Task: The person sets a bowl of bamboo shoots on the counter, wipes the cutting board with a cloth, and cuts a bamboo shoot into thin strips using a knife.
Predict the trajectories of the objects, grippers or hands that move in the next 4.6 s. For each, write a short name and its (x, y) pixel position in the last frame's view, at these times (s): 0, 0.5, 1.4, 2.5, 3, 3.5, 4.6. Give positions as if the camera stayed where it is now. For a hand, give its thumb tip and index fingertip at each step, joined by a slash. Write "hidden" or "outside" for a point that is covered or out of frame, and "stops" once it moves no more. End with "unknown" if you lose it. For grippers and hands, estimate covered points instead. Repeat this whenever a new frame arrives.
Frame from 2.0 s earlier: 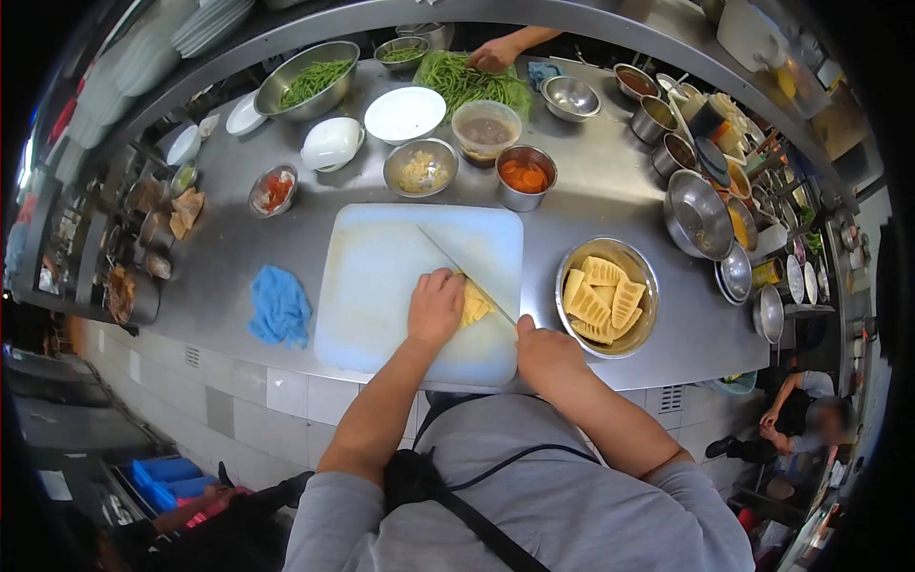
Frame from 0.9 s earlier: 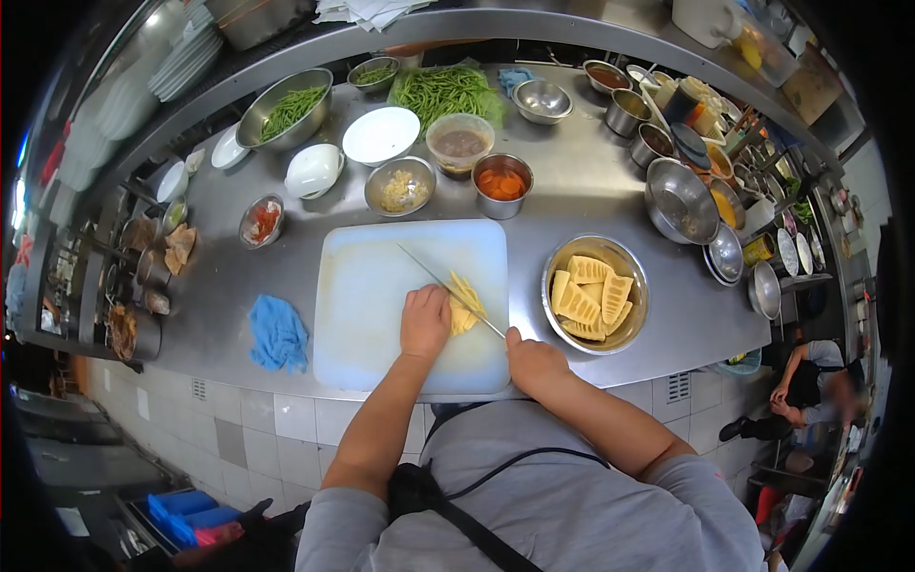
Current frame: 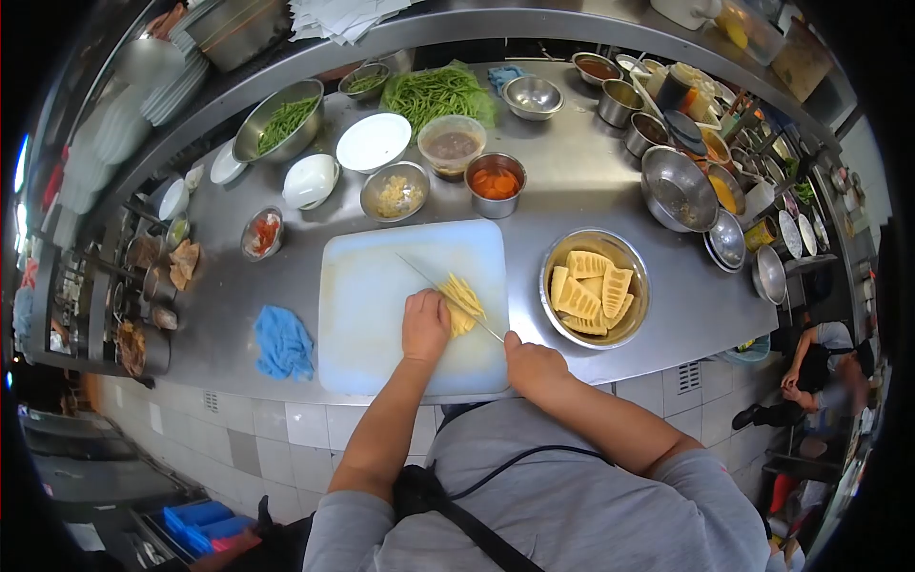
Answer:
knife with yellow handle: (463, 306) (468, 313) (457, 311) (454, 317) (451, 317) (451, 321) (447, 329)
left hand: (442, 299)/(440, 294) (442, 303)/(441, 297) (439, 304)/(437, 299) (433, 311)/(433, 305) (433, 312)/(431, 307) (430, 312)/(428, 307) (421, 320)/(422, 310)
right hand: (519, 356)/(519, 347) (524, 360)/(522, 351) (516, 363)/(517, 353) (512, 366)/(512, 357) (507, 366)/(510, 355) (509, 368)/(510, 357) (495, 372)/(506, 363)

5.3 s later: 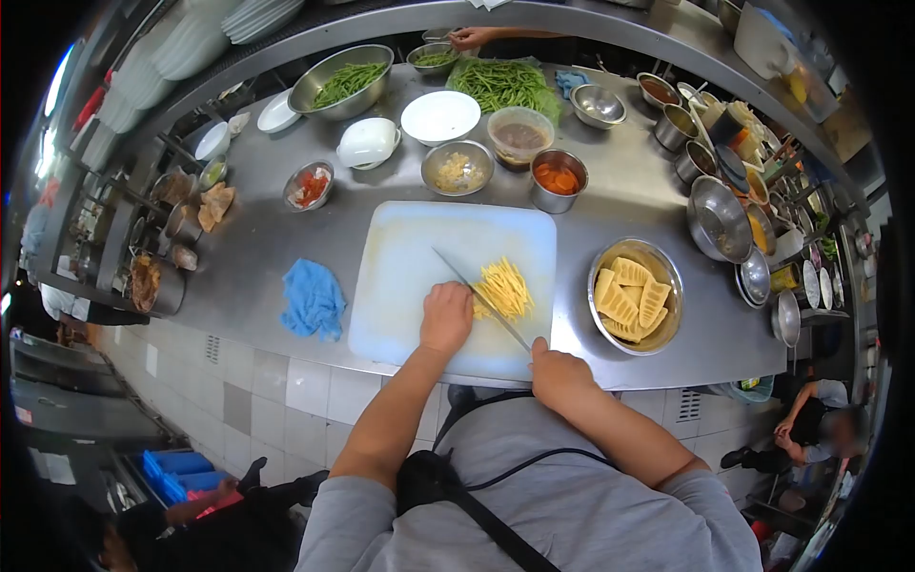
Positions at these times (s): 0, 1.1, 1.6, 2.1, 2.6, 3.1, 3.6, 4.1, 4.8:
knife with yellow handle: (495, 312) (488, 311) (483, 311) (481, 315) (478, 312) (473, 314) (493, 303) (548, 340) (660, 353)
left hand: (470, 295)/(469, 289) (476, 312)/(476, 304) (473, 311)/(474, 307) (472, 313)/(473, 308) (466, 314)/(468, 307) (462, 315)/(464, 309) (472, 321)/(472, 308) (519, 343)/(531, 300) (519, 271)/(502, 235)
right hand: (540, 363)/(545, 356) (539, 361)/(540, 355) (534, 366)/(535, 358) (531, 368)/(532, 360) (516, 366)/(529, 358) (516, 369)/(524, 362) (536, 360)/(545, 330) (576, 390)/(598, 342) (655, 427)/(668, 404)

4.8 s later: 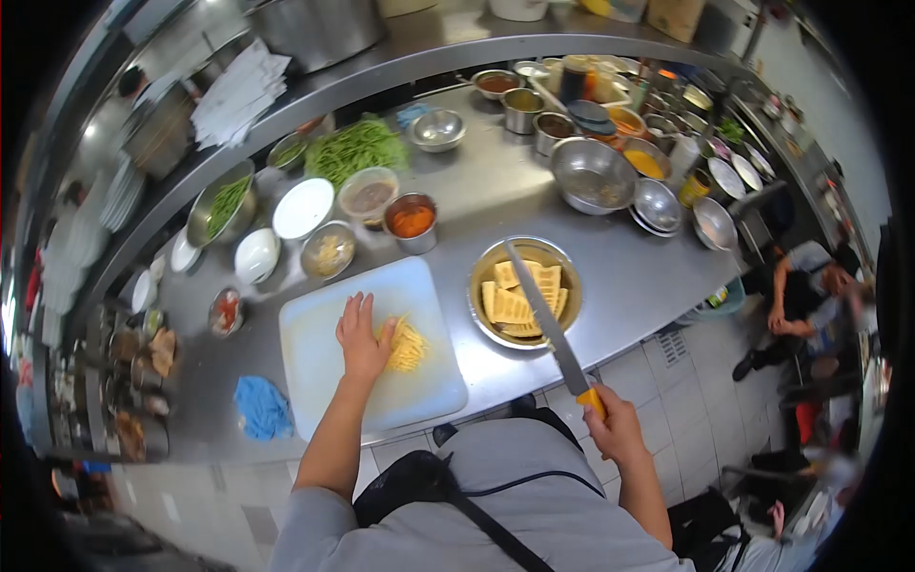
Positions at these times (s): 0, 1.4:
knife with yellow handle: (555, 337) (558, 250)
left hand: (396, 322)/(370, 298) (487, 288)/(474, 271)
right hand: (582, 407)/(588, 380) (585, 314)/(589, 289)

